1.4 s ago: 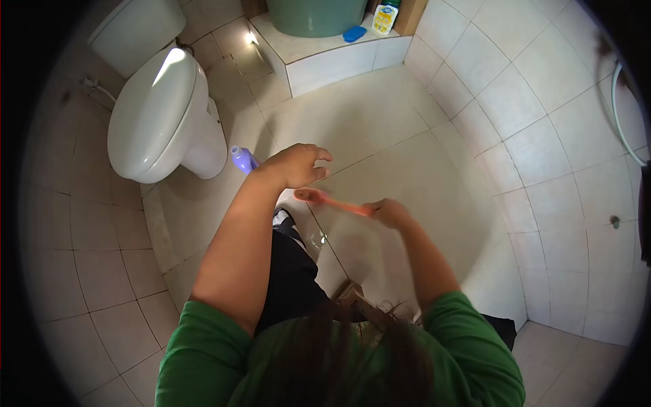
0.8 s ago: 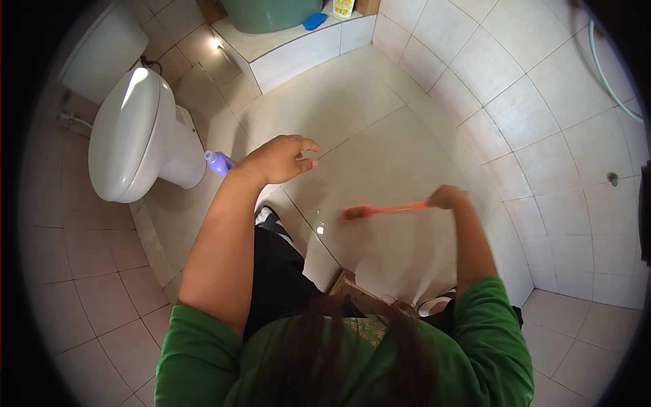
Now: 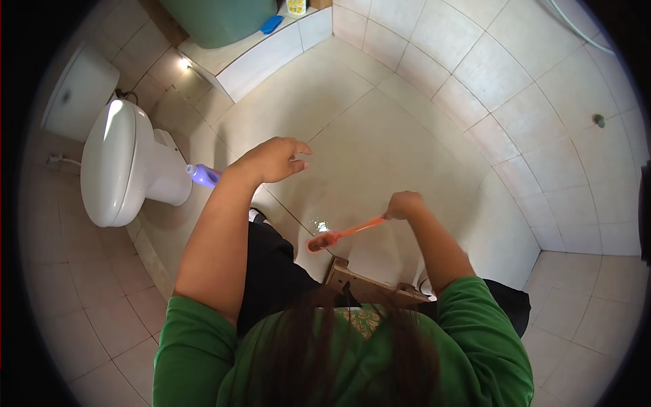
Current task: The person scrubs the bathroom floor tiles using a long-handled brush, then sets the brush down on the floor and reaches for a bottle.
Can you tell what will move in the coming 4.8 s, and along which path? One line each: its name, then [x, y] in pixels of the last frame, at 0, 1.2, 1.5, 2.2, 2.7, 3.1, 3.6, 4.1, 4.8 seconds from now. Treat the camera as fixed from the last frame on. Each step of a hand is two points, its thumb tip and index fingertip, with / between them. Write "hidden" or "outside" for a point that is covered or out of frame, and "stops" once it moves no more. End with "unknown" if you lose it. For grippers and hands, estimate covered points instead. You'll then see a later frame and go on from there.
orange long-handled scrub brush: [348, 232] [442, 255] [431, 254] [423, 225] [419, 216] [455, 233] [461, 230] [435, 232] [471, 207]
left hand: [304, 165]/[306, 152] [327, 173]/[328, 163] [327, 172]/[327, 163] [318, 173]/[319, 163] [320, 173]/[320, 163] [310, 174]/[312, 164] [310, 172]/[310, 162] [337, 171]/[337, 159] [327, 181]/[327, 170]
right hand: [390, 219]/[399, 208] [477, 244]/[485, 236] [468, 240]/[476, 231] [460, 232]/[469, 235] [452, 233]/[460, 237] [483, 249]/[488, 254] [488, 244]/[491, 252] [418, 246]/[420, 242] [441, 231]/[447, 228]

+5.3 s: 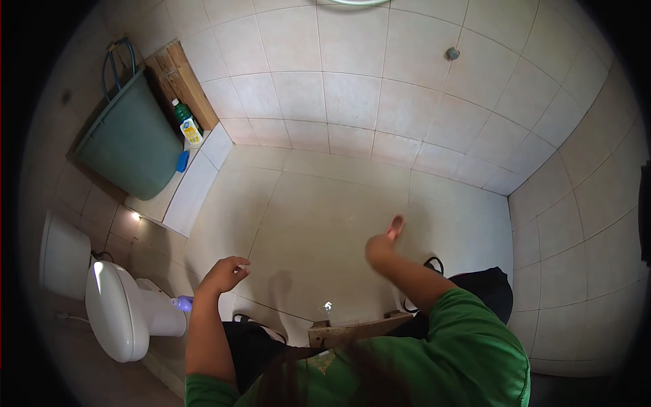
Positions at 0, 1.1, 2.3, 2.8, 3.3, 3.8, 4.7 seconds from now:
orange long-handled scrub brush: [395, 230] [376, 227] [354, 231] [336, 244] [309, 248] [311, 224] [279, 218]
left hand: [248, 273]/[247, 265] [243, 268]/[243, 260] [241, 266]/[241, 260] [236, 266]/[235, 258] [232, 263]/[232, 256] stops
right hand: [364, 265]/[379, 252] [354, 262]/[368, 249] [348, 275]/[359, 249] [330, 278]/[342, 256] [311, 276]/[319, 272] [317, 244]/[320, 245] [286, 247]/[289, 246]

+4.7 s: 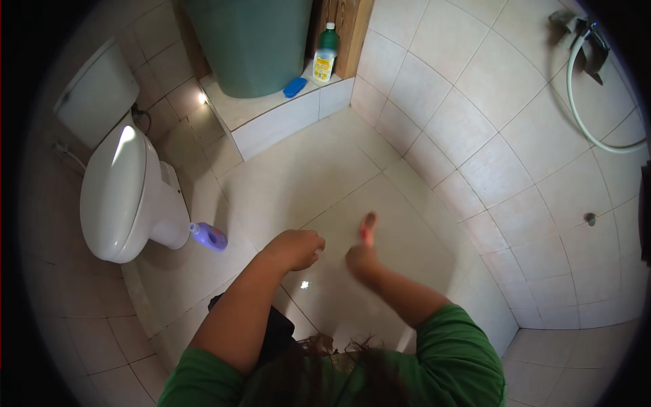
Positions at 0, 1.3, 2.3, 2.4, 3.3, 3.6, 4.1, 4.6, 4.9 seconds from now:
orange long-handled scrub brush: [367, 231] [386, 203] [420, 224] [432, 213] [454, 235] [450, 267] [469, 265] [484, 269] [478, 290]
left hand: [312, 257]/[317, 250] [313, 253]/[316, 249] [343, 266]/[345, 260] [345, 264]/[346, 260] [357, 271]/[357, 264] [356, 270]/[356, 264] [355, 271]/[352, 265] [333, 271]/[330, 263] [334, 278]/[330, 269]
right hand: [355, 263]/[358, 263] [358, 229]/[377, 224] [414, 247]/[412, 249] [428, 242]/[428, 240] [433, 257]/[436, 254] [421, 277]/[422, 276] [443, 275]/[444, 275] [464, 288]/[465, 284] [457, 306]/[457, 306]

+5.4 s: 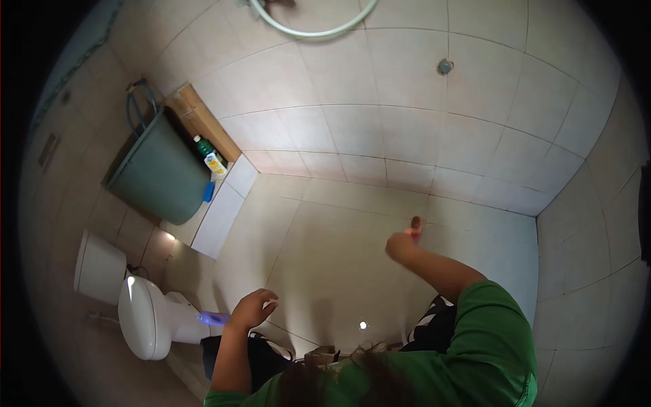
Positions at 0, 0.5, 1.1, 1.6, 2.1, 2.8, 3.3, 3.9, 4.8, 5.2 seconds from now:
orange long-handled scrub brush: [414, 230] [418, 249] [392, 260] [377, 266] [347, 276] [348, 253] [357, 243] [366, 250] [339, 222] [331, 214]
left hand: [276, 305]/[276, 299] [290, 318]/[288, 314] [279, 329]/[280, 324] [253, 308]/[254, 302] [256, 309]/[257, 304] [262, 312]/[263, 306] [263, 310]/[264, 304] [261, 290]/[263, 286] [262, 283]/[264, 281] [262, 284]/[263, 281]
right hand: [399, 255]/[397, 254] [383, 267]/[384, 266] [373, 282]/[378, 280] [361, 287]/[364, 287] [343, 295]/[348, 294] [350, 274]/[353, 269] [359, 273]/[362, 268] [364, 253]/[370, 250] [345, 232]/[348, 231] [338, 224]/[341, 224]

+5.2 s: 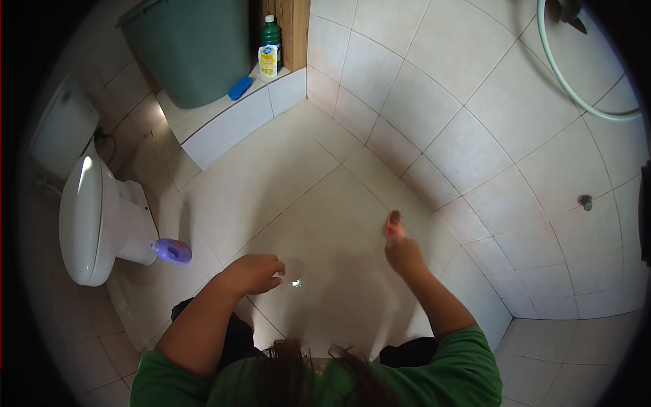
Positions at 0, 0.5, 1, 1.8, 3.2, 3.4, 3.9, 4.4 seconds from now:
orange long-handled scrub brush: [394, 227] [401, 194] [383, 183] [354, 164] [264, 266] [288, 218] [268, 235] [260, 267]
left hand: [279, 284]/[279, 276] [276, 283]/[278, 275] [272, 281]/[273, 272] [274, 280]/[274, 272] [211, 274]/[214, 263] [207, 282]/[209, 270] [191, 286]/[193, 274] [185, 284]/[185, 271]
right hand: [396, 245]/[398, 246] [409, 217]/[409, 219] [398, 199]/[398, 200] [356, 178]/[359, 176] [260, 304]/[263, 303] [279, 260]/[282, 260] [287, 251]/[287, 236] [297, 276]/[303, 271]

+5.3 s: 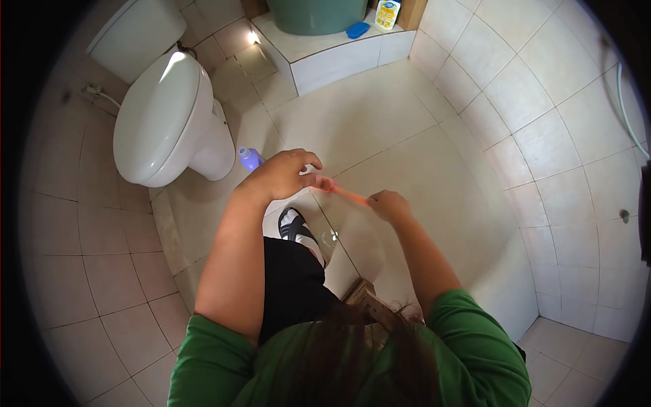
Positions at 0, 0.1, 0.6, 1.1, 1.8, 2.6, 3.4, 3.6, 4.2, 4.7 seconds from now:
orange long-handled scrub brush: [342, 192] [362, 200] [394, 216] [424, 226] [375, 252] [409, 260] [456, 265] [427, 294] [464, 293] [509, 255]
left hand: [315, 177]/[314, 167] [309, 180]/[308, 171] [305, 181]/[305, 172] [324, 184]/[323, 177] [345, 185]/[342, 178] [355, 194]/[352, 187] [380, 200]/[378, 192] [400, 199]/[397, 192] [417, 208]/[413, 201] [426, 219]/[425, 212]
right hand: [375, 201]/[381, 203] [397, 204]/[405, 208] [430, 213]/[441, 219] [459, 219]/[470, 221] [421, 235]/[426, 229] [449, 246]/[455, 241] [489, 254]/[495, 248] [465, 276]/[469, 268] [497, 287]/[502, 281] [500, 247]/[501, 244]

